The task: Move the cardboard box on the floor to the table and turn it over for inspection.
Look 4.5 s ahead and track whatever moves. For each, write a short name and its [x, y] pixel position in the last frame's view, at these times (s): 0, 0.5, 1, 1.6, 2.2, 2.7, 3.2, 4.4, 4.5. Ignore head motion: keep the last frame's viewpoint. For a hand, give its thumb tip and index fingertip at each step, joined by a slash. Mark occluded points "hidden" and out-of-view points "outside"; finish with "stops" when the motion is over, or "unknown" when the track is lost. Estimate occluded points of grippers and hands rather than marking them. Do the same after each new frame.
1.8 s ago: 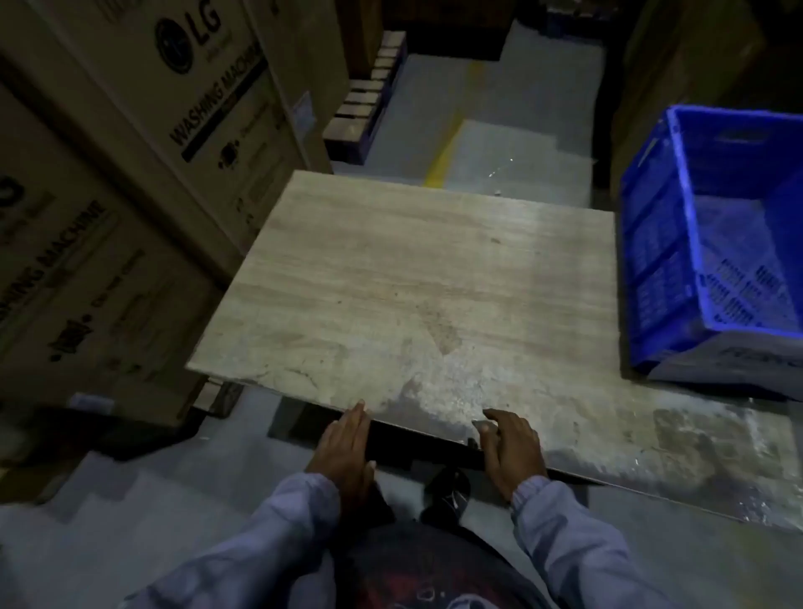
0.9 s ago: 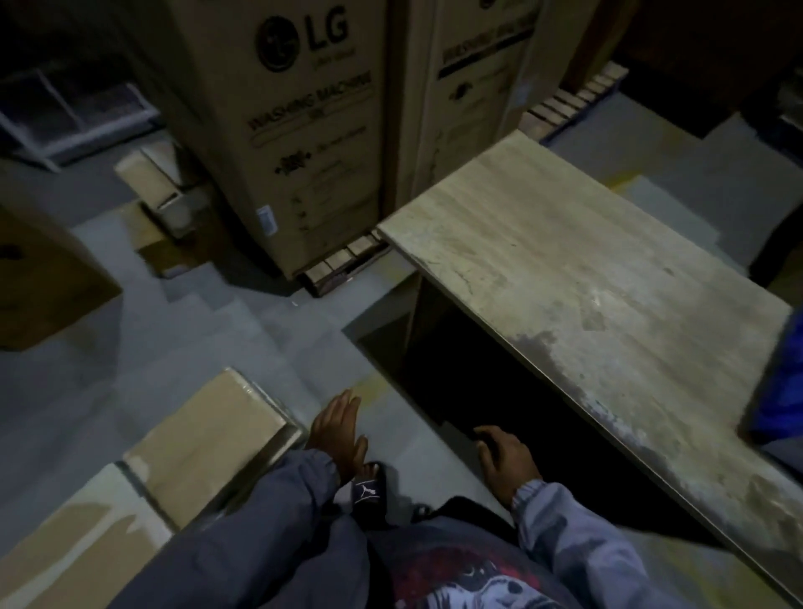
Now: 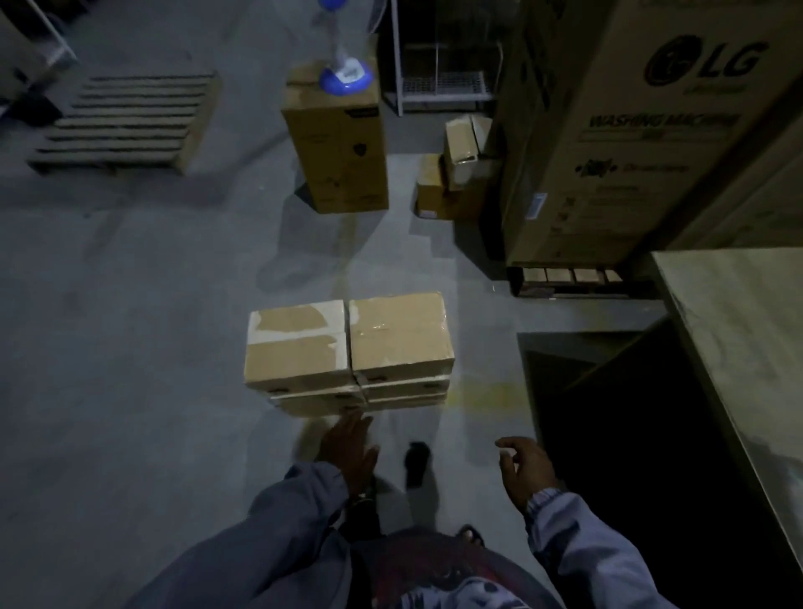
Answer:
taped brown PICO cardboard box: [400, 337] [400, 337] [400, 337] [400, 337] [401, 332] [407, 306] [434, 264] outside outside
left hand: [373, 427]/[365, 420] [317, 394]/[311, 405] [347, 381]/[321, 372] [355, 337]/[340, 334] [369, 333]/[356, 343] [374, 312]/[356, 314] [386, 243]/[370, 249] [769, 376]/[752, 349] outside/[781, 357]
right hand: [504, 453]/[499, 451] [454, 416]/[446, 405] [426, 361]/[434, 358] [434, 335]/[446, 334] [435, 344]/[447, 355] [448, 320]/[461, 325] [476, 303]/[501, 302] outside outside

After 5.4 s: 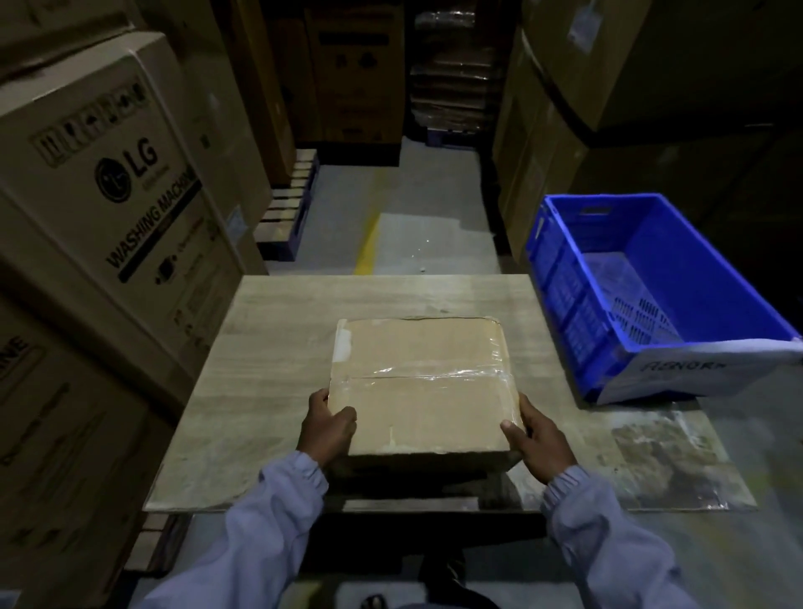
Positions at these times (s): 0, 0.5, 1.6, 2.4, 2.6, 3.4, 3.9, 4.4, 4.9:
taped brown PICO cardboard box: [423, 389] [428, 367] [425, 367] [421, 336] [423, 336] [413, 349] [414, 365] stops
left hand: [350, 415]/[338, 394] [350, 404]/[343, 375] [354, 365]/[340, 350] [355, 322]/[343, 317] [332, 325]/[350, 333] [324, 346]/[354, 361] [339, 387]/[339, 375] [335, 377]/[336, 400] [312, 381]/[336, 386]
right hand: [501, 423]/[505, 391] [499, 393]/[504, 367] [486, 369]/[507, 348] [480, 318]/[489, 316] [515, 320]/[495, 330] [489, 374]/[487, 361] [488, 370]/[486, 350] [498, 376]/[489, 388] [522, 359]/[491, 382]

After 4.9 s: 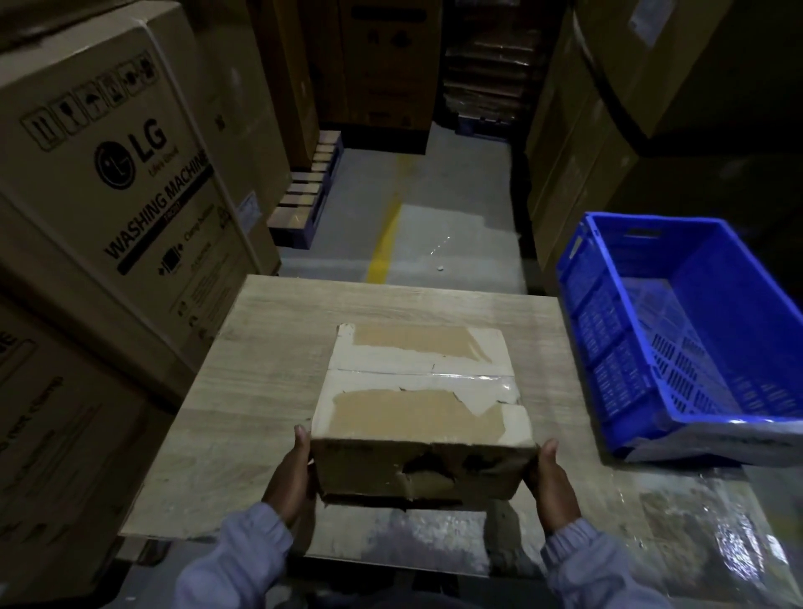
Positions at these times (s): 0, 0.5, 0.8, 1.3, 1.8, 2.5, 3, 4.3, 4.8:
taped brown PICO cardboard box: [422, 412] [430, 411] [425, 396] [423, 385] [459, 370] [416, 381] [426, 372] [411, 385] [411, 384]
left hand: [303, 424]/[331, 428] [329, 426]/[326, 386] [326, 406]/[321, 367] [322, 376]/[331, 382] [347, 411]/[346, 400] [343, 384]/[358, 371] [339, 383]/[356, 373] [335, 382]/[323, 356] [332, 383]/[319, 359]
right hand: [549, 428]/[507, 441] [535, 414]/[533, 389] [532, 408]/[530, 382] [515, 393]/[515, 369] [465, 384]/[489, 323] [459, 425]/[507, 355] [474, 415]/[513, 351] [477, 436]/[478, 378] [482, 436]/[501, 394]

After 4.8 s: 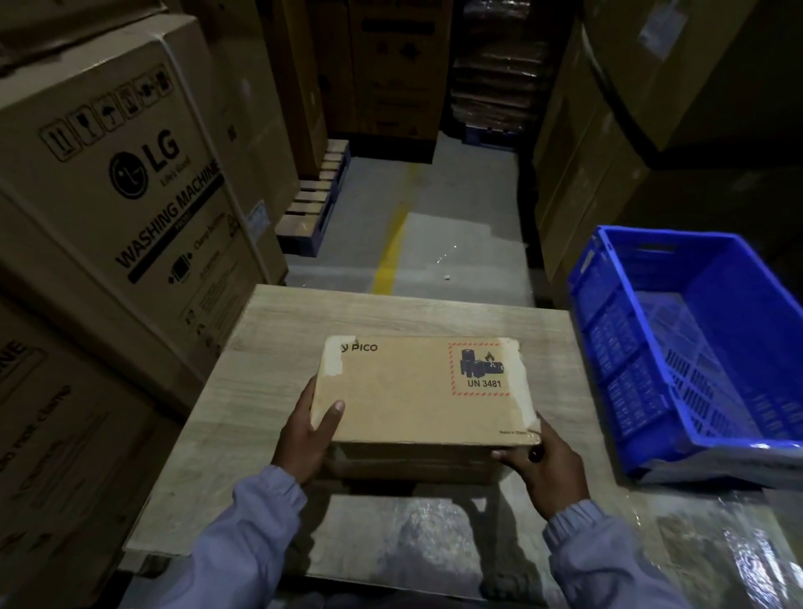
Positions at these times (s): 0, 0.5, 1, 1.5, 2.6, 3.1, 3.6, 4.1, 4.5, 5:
taped brown PICO cardboard box: [424, 402] [458, 385] [442, 386] [438, 386] [434, 398] [412, 428] [413, 440] [405, 445] [420, 428] [427, 430]
left hand: [344, 400]/[331, 374] [360, 420]/[341, 397] [389, 359]/[391, 341] [379, 369]/[382, 346] [351, 440]/[361, 388] [343, 452]/[341, 439] [345, 471]/[308, 487] [352, 500]/[339, 533] [360, 467]/[352, 452] [343, 417]/[350, 396]
right hand: [497, 457]/[515, 414] [479, 418]/[507, 350] [420, 448]/[413, 382] [430, 442]/[424, 380] [505, 425]/[519, 400] [456, 478]/[459, 488] [462, 417]/[485, 387] [447, 387]/[458, 359] [487, 408]/[505, 401] [499, 469]/[524, 467]

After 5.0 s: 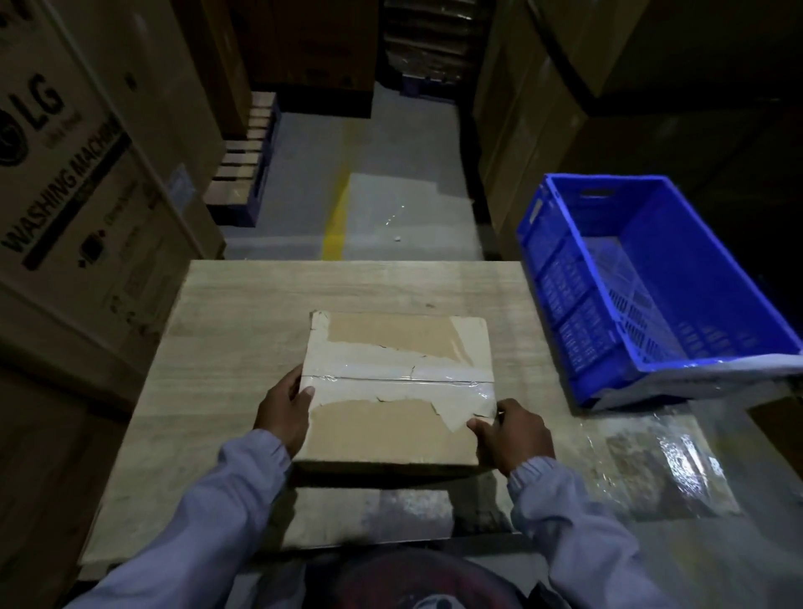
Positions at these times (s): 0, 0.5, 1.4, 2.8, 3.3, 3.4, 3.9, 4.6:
taped brown PICO cardboard box: [397, 392] [401, 396] [393, 395] [393, 395] [401, 396] [399, 395] [391, 350] [386, 363]
left hand: [310, 390]/[315, 368] [316, 400]/[312, 381] [362, 436]/[346, 402] [340, 342]/[301, 306] [303, 319]/[304, 353] [295, 314]/[294, 339] [291, 322]/[288, 328] [302, 366]/[275, 336]
right hand: [470, 419]/[493, 413] [475, 414]/[489, 405] [427, 430]/[430, 401] [447, 337]/[464, 308] [480, 318]/[475, 344] [486, 313]/[480, 332] [486, 325]/[486, 334] [474, 369]/[484, 330]

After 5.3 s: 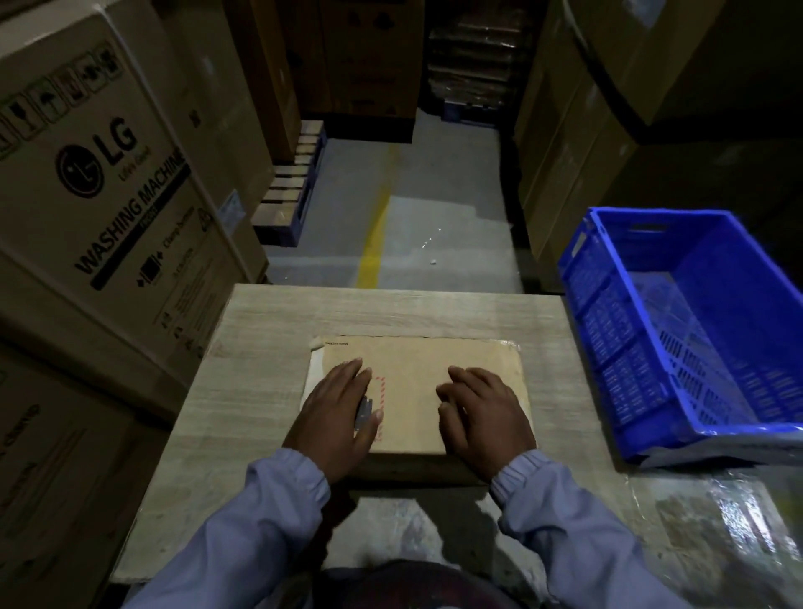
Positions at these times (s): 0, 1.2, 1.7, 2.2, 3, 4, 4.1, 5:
left hand: [379, 409]/[369, 371] [322, 345]/[321, 358] [304, 338]/[330, 374] [313, 402]/[312, 387] [364, 454]/[359, 414] [376, 385]/[360, 343] [376, 384]/[361, 342] [326, 401]/[314, 389]
right hand: [445, 406]/[442, 387] [503, 352]/[511, 359] [517, 346]/[511, 367] [502, 411]/[515, 396] [440, 456]/[452, 417] [438, 381]/[449, 343] [439, 381]/[449, 342] [479, 410]/[490, 383]

